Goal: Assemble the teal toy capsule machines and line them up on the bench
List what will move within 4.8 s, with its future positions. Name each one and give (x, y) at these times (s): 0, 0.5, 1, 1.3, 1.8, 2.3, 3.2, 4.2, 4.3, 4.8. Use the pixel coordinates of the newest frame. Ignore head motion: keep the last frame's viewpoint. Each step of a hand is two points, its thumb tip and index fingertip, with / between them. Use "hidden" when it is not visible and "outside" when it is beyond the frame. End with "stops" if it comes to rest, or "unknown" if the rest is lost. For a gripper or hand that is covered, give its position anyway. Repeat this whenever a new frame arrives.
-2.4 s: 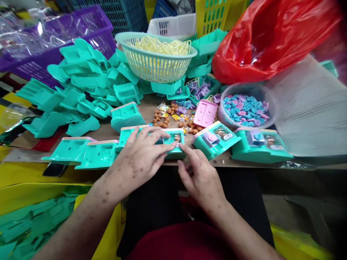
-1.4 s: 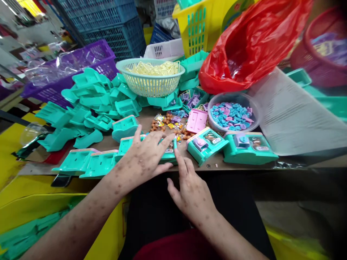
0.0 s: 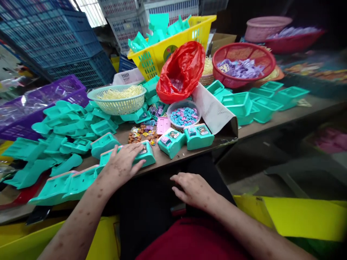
small purple panel with pink dial: (165, 140) (165, 140) (165, 140) (165, 140) (165, 140) (165, 140) (165, 140) (165, 140) (165, 140) (169, 149)
left hand: (143, 159)/(144, 146) (146, 161)/(144, 148) (137, 162)/(129, 143) (140, 164)/(132, 144) (135, 161)/(131, 145) (134, 163)/(131, 144) (129, 155)/(132, 154) (149, 143)/(142, 135) (167, 144)/(154, 131) (171, 160)/(169, 137)
right hand: (174, 188)/(171, 181) (180, 183)/(179, 182) (179, 185)/(181, 186) stops

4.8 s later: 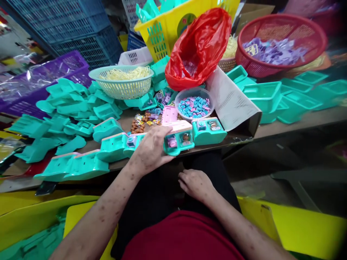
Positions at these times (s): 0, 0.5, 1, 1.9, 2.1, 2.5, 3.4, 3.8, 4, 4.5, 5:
teal toy capsule machine with pink lid: (178, 139) (187, 147) (182, 151) (178, 141) stops
small purple panel with pink dial: (172, 142) (171, 149) (171, 156) (168, 137) stops
left hand: (174, 154)/(174, 129) (164, 170)/(171, 179) (173, 169)/(172, 145) (172, 148)/(169, 129) (176, 156)/(175, 140) (153, 188)/(143, 210) (162, 193)/(163, 200) (164, 163)/(161, 182) (165, 165)/(161, 183) (173, 169)/(168, 183) (172, 168)/(166, 183)
right hand: (180, 180)/(181, 180) (180, 178)/(181, 178) (181, 179)/(181, 178) (180, 179)/(181, 180) (180, 180)/(182, 180) (181, 179)/(183, 182) (169, 181)/(167, 180) (172, 180)/(166, 175) (172, 183)/(166, 177) (175, 183)/(172, 181) (178, 185)/(170, 178)

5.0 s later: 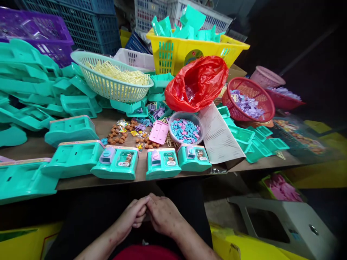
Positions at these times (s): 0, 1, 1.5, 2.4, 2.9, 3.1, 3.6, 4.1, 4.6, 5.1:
teal toy capsule machine with blue dial: (116, 162) (116, 162) (116, 162) (116, 162) (116, 162) (116, 162) (116, 162) (125, 163) (130, 164) (130, 164)
left hand: (150, 195)/(137, 212) (147, 192)/(138, 218) (150, 197)/(139, 220) (150, 196)/(138, 219) (143, 195)/(132, 214) (144, 195)/(132, 213) (128, 255)/(131, 253) (119, 174)/(123, 148) (68, 173)/(77, 155) (89, 175)/(93, 159)
right hand: (150, 215)/(143, 203) (143, 221)/(143, 214) (147, 216)/(144, 211) (146, 215)/(143, 213) (150, 213)/(144, 210) (149, 213)/(144, 209) (145, 218)/(141, 210) (146, 219)/(144, 215) (146, 217)/(143, 213) (150, 215)/(148, 211)

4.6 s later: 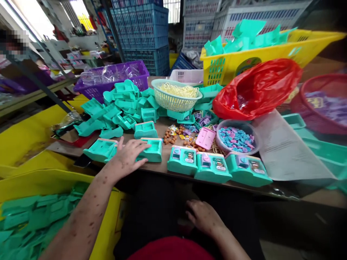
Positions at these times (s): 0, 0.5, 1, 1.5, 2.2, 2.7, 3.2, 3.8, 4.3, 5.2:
left hand: (146, 156)/(150, 145) (162, 158)/(163, 149) unknown
right hand: (189, 212)/(185, 208) (192, 212)/(190, 208) (200, 212)/(197, 209) (202, 224)/(201, 221) (203, 206)/(198, 203) (204, 197)/(203, 196) (189, 191)/(186, 185) (189, 192)/(186, 187) (189, 202)/(190, 201) (187, 201)/(188, 200)

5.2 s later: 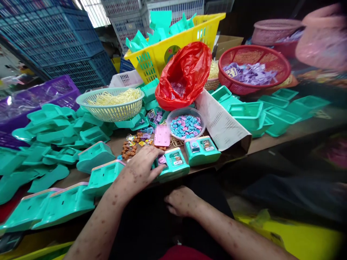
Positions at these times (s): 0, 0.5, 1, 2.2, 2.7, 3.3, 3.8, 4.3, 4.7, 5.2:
teal toy capsule machine with pink lid: (172, 164) (170, 165) (173, 166) (172, 168) (171, 167) (170, 165) (166, 166) (166, 167) (167, 168) (170, 166)
small purple panel with pink dial: (162, 160) (161, 159) (163, 162) (162, 165) (144, 157) (143, 166) (139, 164) (134, 162) hidden hidden
left hand: (165, 164)/(165, 156) (165, 157)/(161, 158) (166, 168)/(161, 161) (161, 157)/(158, 162) (150, 147)/(148, 152) (141, 158)/(141, 167) (136, 155)/(137, 164) (145, 163)/(144, 159) (150, 161)/(152, 156) (151, 170)/(155, 169)
right hand: (168, 209)/(169, 205) (161, 184)/(170, 159) (162, 181)/(167, 156) (176, 184)/(189, 192) (182, 202)/(177, 204) (171, 192)/(174, 191) (157, 180)/(167, 183) (157, 183)/(165, 184) (161, 177)/(164, 188) (169, 179)/(169, 184)

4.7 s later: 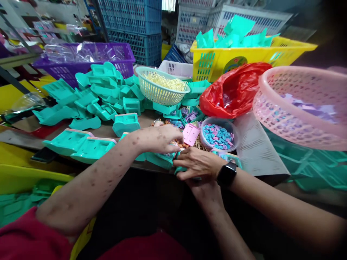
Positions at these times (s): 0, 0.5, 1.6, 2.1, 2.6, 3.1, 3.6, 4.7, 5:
teal toy capsule machine with pink lid: (183, 163) (184, 163) (189, 164) stops
left hand: (181, 150)/(182, 146) (184, 158)/(185, 158) (187, 159)/(191, 156) (201, 135)/(192, 137) (171, 119)/(168, 120) (177, 130)/(177, 130) (180, 124)/(182, 125) (186, 152)/(189, 153) (185, 154)/(186, 154)
right hand: (182, 168)/(180, 178) (185, 173)/(184, 178) (181, 172)/(189, 159) stops

